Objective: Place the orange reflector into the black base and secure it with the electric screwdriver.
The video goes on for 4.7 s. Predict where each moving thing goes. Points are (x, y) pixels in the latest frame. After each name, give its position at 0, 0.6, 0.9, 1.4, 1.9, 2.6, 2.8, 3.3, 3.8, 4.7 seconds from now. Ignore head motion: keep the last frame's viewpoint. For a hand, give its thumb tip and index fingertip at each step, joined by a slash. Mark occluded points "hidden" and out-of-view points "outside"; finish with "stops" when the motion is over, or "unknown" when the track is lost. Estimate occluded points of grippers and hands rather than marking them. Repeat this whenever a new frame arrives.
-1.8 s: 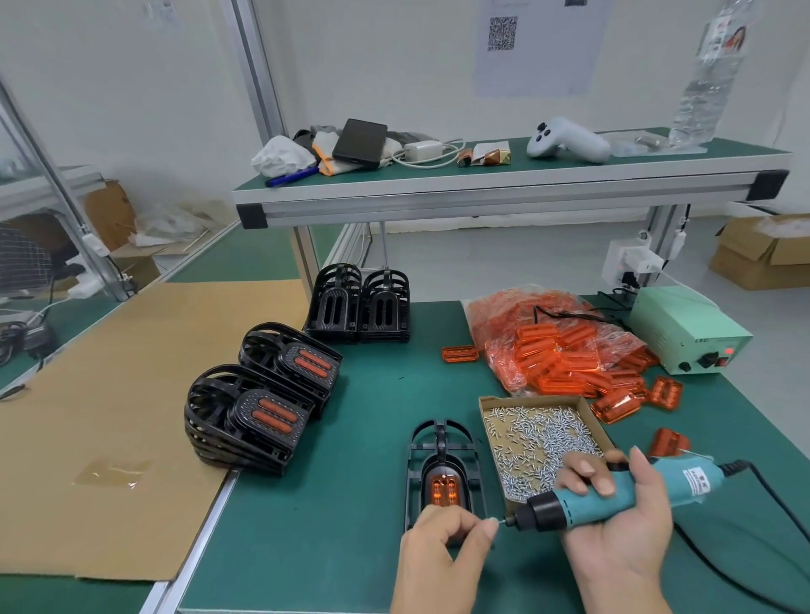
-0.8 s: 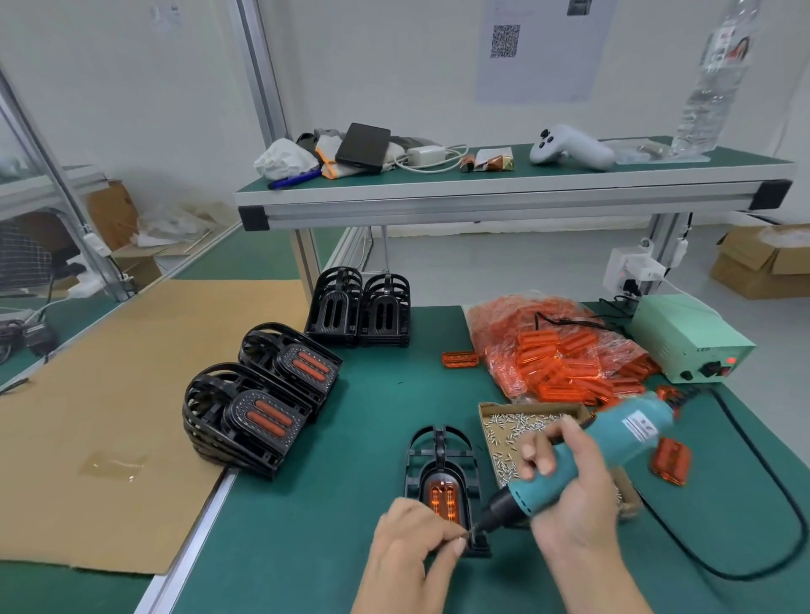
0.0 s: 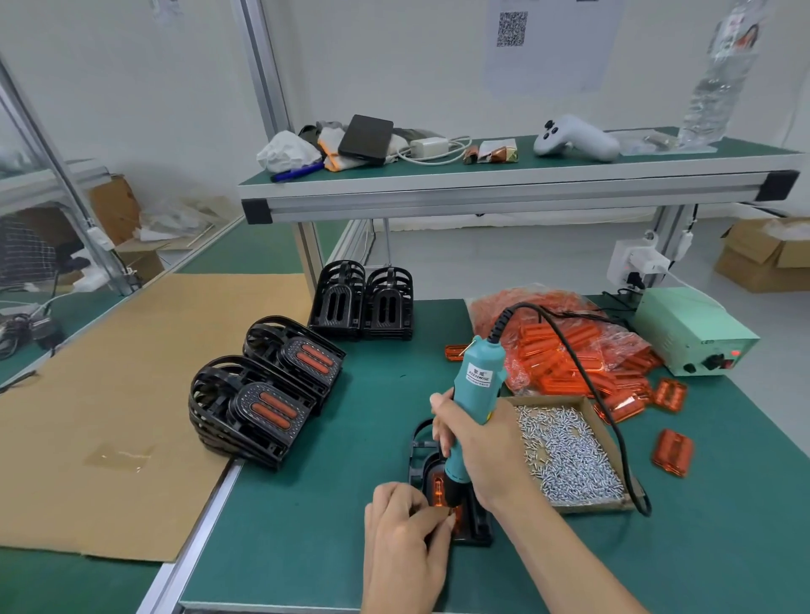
teal electric screwdriver: (471, 411) (449, 419) (457, 426) (507, 405) (634, 520) (634, 529) (630, 528) (629, 528) (621, 528) (633, 525)
black base with orange reflector: (439, 485) (438, 487) (439, 488) (446, 486) (453, 488) (412, 449) (383, 466) (383, 485) (373, 490) (294, 341)
left hand: (457, 523)/(450, 520) (453, 533)/(443, 524) (452, 535)/(443, 526) (452, 529)/(447, 518) (471, 538)/(450, 526) (434, 480)/(416, 471) (361, 484)/(360, 485) (351, 521)/(343, 538) (350, 529)/(338, 519) (303, 364)/(273, 363)
right hand: (435, 397)/(445, 425) (410, 413)/(430, 444) (415, 423)/(434, 449) (467, 391)/(470, 402) (646, 469)/(625, 484) (636, 474)/(617, 490) (632, 473)/(612, 490) (622, 457)/(604, 476) (609, 439)/(587, 457) (611, 467)/(600, 480)

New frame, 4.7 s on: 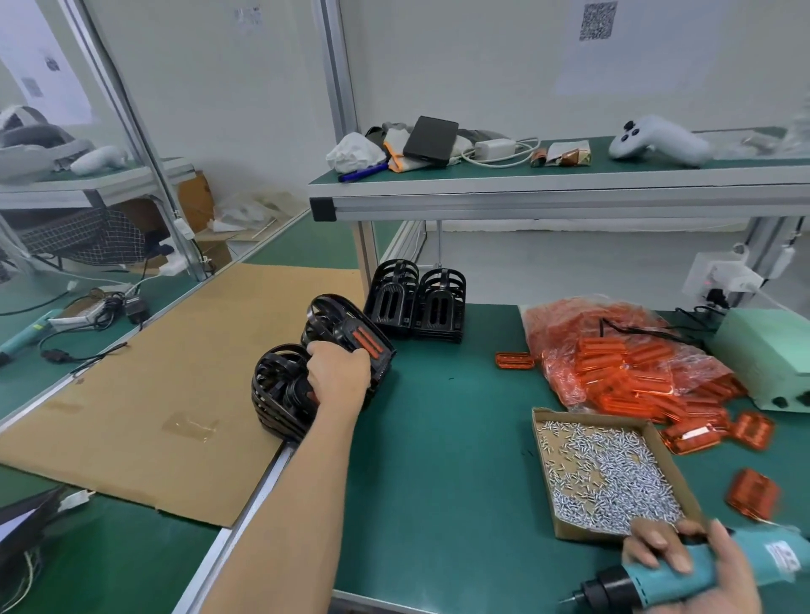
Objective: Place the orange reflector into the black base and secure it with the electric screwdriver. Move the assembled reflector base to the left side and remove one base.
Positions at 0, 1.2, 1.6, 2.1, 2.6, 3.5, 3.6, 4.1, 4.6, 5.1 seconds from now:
teal electric screwdriver: (702, 570) (710, 563) hidden hidden hidden (693, 571) (692, 571) (694, 571) (684, 560) (678, 560)
black plastic base: (440, 301) (440, 301) (440, 301) hidden hidden (503, 495) (497, 495) (508, 500) (513, 495) (522, 482)
left hand: (356, 359)/(328, 355) (420, 314)/(416, 310) unknown
right hand: (680, 503)/(664, 515) (731, 495)/(655, 459) unknown

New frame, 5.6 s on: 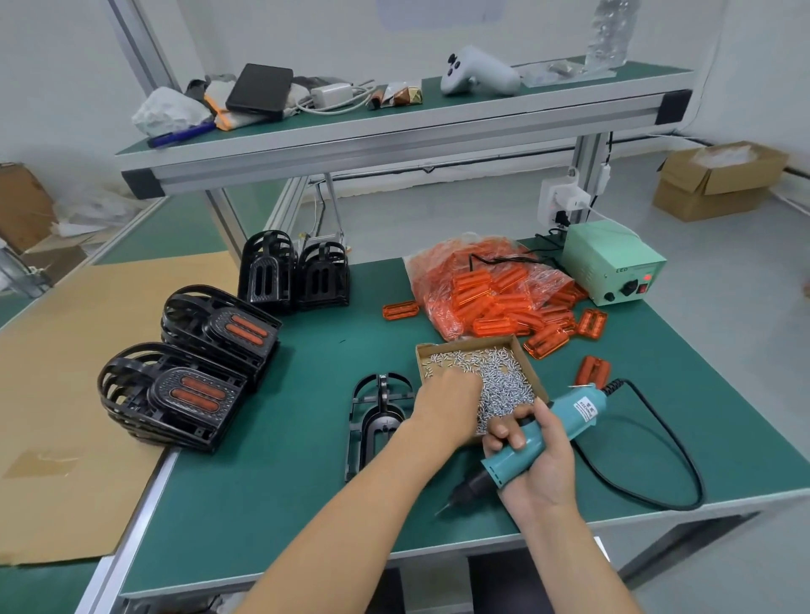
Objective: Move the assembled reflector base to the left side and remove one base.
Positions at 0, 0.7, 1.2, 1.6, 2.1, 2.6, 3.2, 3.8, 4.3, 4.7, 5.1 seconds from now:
orange reflector: hidden hidden hidden (470, 318) (370, 418) (378, 450) (372, 453) (379, 445) (371, 443) (364, 442) (364, 442)
left hand: (461, 398)/(467, 394) (470, 397)/(466, 401) (481, 336)/(494, 311) (471, 323)/(470, 321) (382, 430)/(376, 426) (409, 462)/(397, 451) (393, 470)/(397, 459) (397, 469)/(401, 448) (443, 417)/(436, 411) (455, 408)/(460, 404) (458, 412)/(469, 413)

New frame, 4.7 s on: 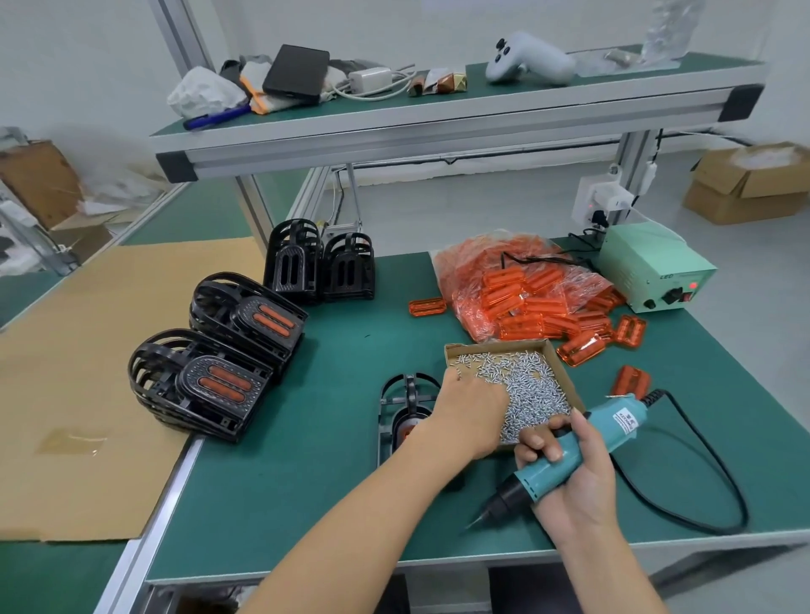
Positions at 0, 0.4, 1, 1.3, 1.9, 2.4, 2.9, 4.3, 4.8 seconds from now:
teal electric screwdriver: (570, 456) (570, 458) (571, 458) (577, 458) (572, 455) (568, 451) (551, 440) (452, 332) (423, 332)
small silver screw: hidden hidden hidden hidden (455, 507) (447, 509) (431, 508) hidden hidden
left hand: (485, 413)/(490, 409) (488, 418)/(500, 420) (471, 436)/(485, 431) (432, 492)/(442, 487) (439, 499)/(454, 512) (431, 491)/(455, 523) (418, 488)/(443, 532) (422, 422)/(418, 422) (416, 422)/(412, 421)
right hand: (562, 410)/(557, 427) (562, 409)/(557, 427) (566, 411)/(559, 427) (577, 410)/(565, 427) (573, 406)/(560, 424) (559, 403)/(550, 422) (538, 399)/(527, 418) (419, 314)/(426, 331) (387, 321)/(400, 348)

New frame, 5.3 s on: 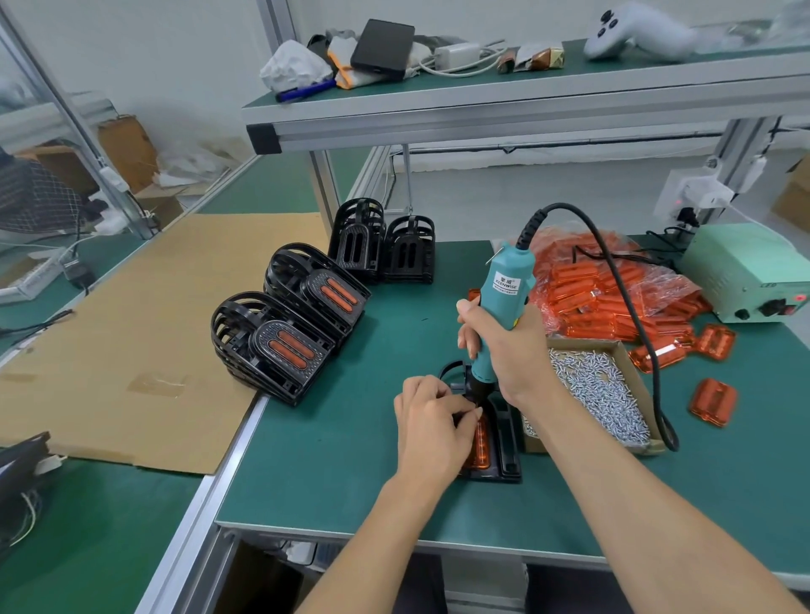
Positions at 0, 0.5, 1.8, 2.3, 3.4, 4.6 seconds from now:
teal electric screwdriver: (499, 317) (497, 318) (504, 322) (503, 320) (484, 328) (701, 458)
right hand: (463, 302)/(471, 330) (461, 304)/(469, 334) (465, 307)/(476, 331) (463, 306)/(472, 328) (447, 320)/(464, 351) (706, 410)/(689, 426)

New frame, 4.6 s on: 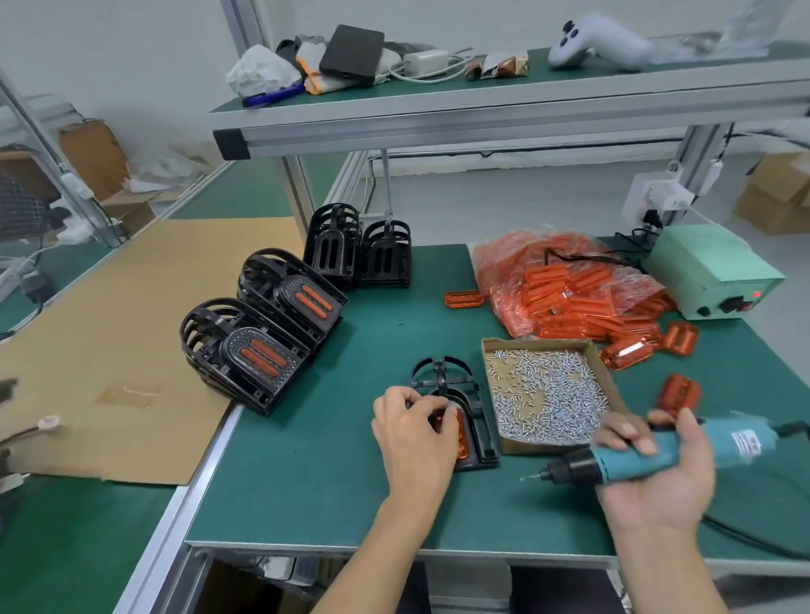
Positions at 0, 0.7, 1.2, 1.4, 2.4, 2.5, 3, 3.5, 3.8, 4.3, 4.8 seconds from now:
teal electric screwdriver: (664, 453) (645, 469) hidden hidden hidden hidden hidden hidden hidden (539, 339) (477, 343)
left hand: (448, 407)/(447, 403) (515, 422)/(524, 417) unknown
right hand: (668, 406)/(653, 422) (636, 417)/(625, 433) unknown

